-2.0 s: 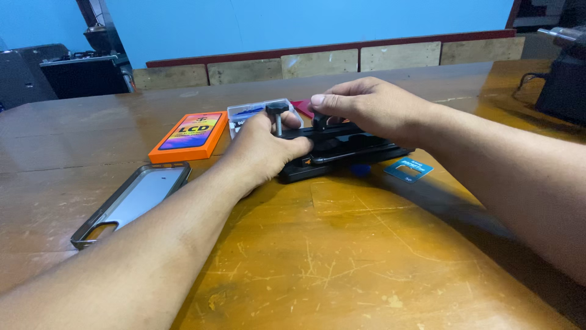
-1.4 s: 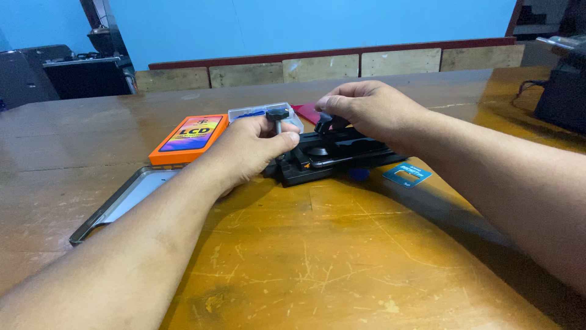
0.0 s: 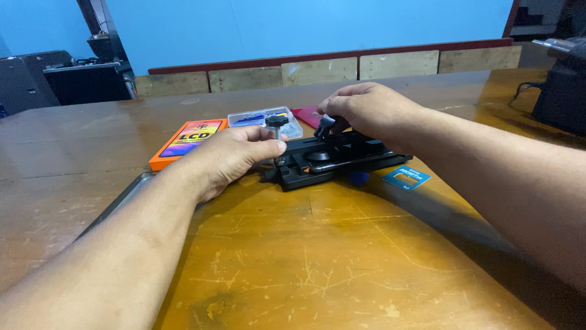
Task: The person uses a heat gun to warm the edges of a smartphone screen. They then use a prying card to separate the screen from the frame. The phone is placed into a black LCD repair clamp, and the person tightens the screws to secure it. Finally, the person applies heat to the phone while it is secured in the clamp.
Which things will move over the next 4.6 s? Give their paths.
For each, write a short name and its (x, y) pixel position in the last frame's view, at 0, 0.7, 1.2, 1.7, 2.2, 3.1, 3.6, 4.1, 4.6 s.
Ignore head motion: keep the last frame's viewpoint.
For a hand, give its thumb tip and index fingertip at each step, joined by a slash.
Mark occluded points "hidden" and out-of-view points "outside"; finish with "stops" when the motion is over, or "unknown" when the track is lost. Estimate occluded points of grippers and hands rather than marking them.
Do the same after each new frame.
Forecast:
left hand: (284, 150)/(282, 149) (283, 148)/(283, 147) (281, 136)/(285, 133) (286, 137)/(284, 137) (285, 136)/(288, 135) (281, 134)/(285, 134) (281, 130)/(288, 127) (278, 131)/(282, 132) (282, 124)/(276, 120)
right hand: (327, 107)/(320, 114) (330, 125)/(328, 113) (323, 89)/(322, 87) (364, 102)/(360, 101) (355, 104)/(355, 105) (260, 123)/(258, 117) (254, 124)/(269, 117) (251, 122)/(272, 111) (251, 96)/(280, 105)

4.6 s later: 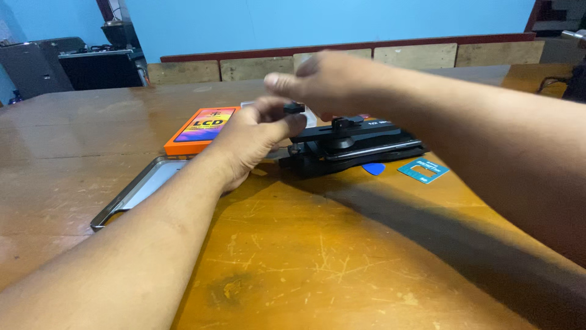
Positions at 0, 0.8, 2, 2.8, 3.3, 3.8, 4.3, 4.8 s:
black heat gun: (579, 36) (579, 36) outside (418, 12) (423, 18) (429, 23) (435, 30) (491, 64)
left hand: (301, 113)/(294, 110) (302, 108)/(294, 109) (303, 107)/(300, 108) (300, 105)/(300, 106) (298, 107)/(306, 104) (301, 108)/(296, 112) stops
right hand: (272, 84)/(299, 95) outside outside outside unknown

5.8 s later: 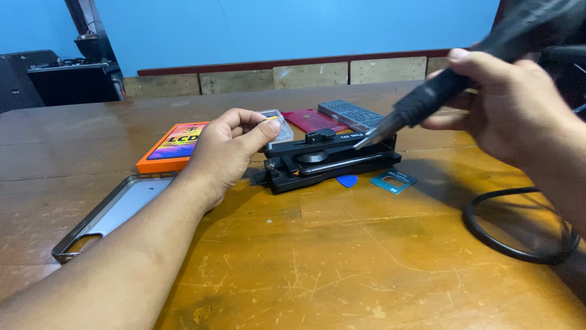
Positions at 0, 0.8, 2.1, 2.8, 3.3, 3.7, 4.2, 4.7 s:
black heat gun: (453, 81) (435, 84) (448, 82) (448, 75) (411, 79) (429, 80) (408, 83) (445, 75)
left hand: (275, 123)/(270, 124) (273, 126)/(274, 126) (281, 125)/(271, 127) (269, 117)/(274, 120) (262, 116)/(279, 118) (276, 125)/(270, 123) (278, 121)/(275, 119) (271, 120)/(275, 121)
right hand: (457, 57)/(451, 67) (436, 62)/(428, 68) (457, 52)/(454, 57) (453, 42)/(449, 50) (413, 51)/(415, 50) (431, 53)/(436, 46) (413, 49)/(418, 47) (447, 47)/(460, 35)

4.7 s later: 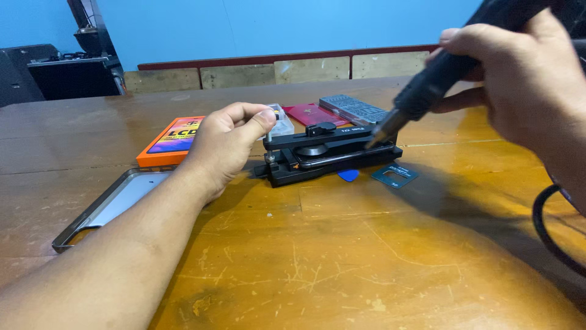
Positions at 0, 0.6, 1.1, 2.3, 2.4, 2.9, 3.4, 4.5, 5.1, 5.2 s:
black LCD repair clamp with phone: (332, 152) (334, 153) (336, 152) (332, 136) stops
black heat gun: (449, 68) (412, 71) (433, 51) (377, 38) (374, 40) (427, 35) (412, 36) (435, 32) (454, 41) (452, 45)
left hand: (270, 114)/(275, 115) (275, 111)/(272, 118) (294, 133)/(276, 128) (294, 175)/(277, 116) stops
right hand: (451, 39)/(464, 26) (416, 40)/(422, 35) (438, 14)/(449, 3) (393, 0)/outside (387, 8)/outside outside (419, 2)/outside outside (463, 10)/(475, 6) (458, 13)/(472, 7)

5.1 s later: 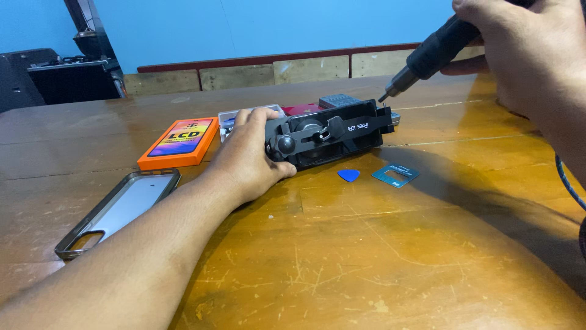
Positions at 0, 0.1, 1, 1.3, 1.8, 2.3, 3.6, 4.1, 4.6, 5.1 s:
black LCD repair clamp with phone: (328, 134) (328, 133) (324, 133) (323, 134) (327, 134) (329, 135) (327, 133) (316, 135) (319, 135) (324, 147)
black heat gun: (452, 37) (450, 41) (446, 66) (440, 70) (363, 23) (369, 37) (442, 42) (415, 68) (405, 70) (411, 61)
left hand: (293, 173)/(275, 114) (292, 173)/(275, 114) (293, 168)/(271, 123) (292, 167)/(267, 122) (292, 171)/(273, 116) (293, 173)/(276, 116) (293, 169)/(273, 116) (295, 162)/(275, 157) (297, 161)/(273, 158) (299, 165)/(273, 151)
right hand: (461, 5)/(473, 1) (457, 9)/(470, 2) (449, 33)/(473, 13) (438, 38)/(464, 15) outside outside (448, 8)/(458, 2) (423, 34)/(442, 24) (409, 37)/(431, 21) (416, 26)/(430, 15)

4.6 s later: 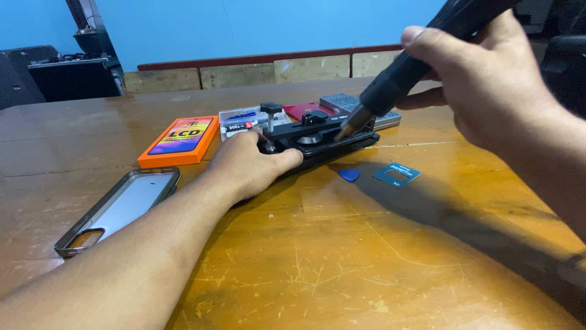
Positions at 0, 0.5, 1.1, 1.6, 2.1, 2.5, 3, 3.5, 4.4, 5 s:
black LCD repair clamp with phone: (320, 135) (324, 146) (324, 149) (324, 149) (327, 143) (340, 140) stops
black heat gun: (407, 70) (412, 61) (413, 63) (416, 57) (412, 35) (391, 38) (383, 35) (386, 36) (383, 37) (419, 31)
left hand: (298, 160)/(274, 157) (300, 164)/(273, 150) (270, 110)/(282, 113) (270, 109)/(281, 115) (308, 178)/(280, 144) (309, 180)/(288, 125) stops
right hand: (411, 36)/(433, 21) (418, 26)/(431, 15) (421, 32)/(436, 20) (423, 20)/(435, 7) outside outside (393, 14)/(382, 6) (391, 7)/(384, 3) (394, 12)/(384, 4) (429, 13)/(419, 1)

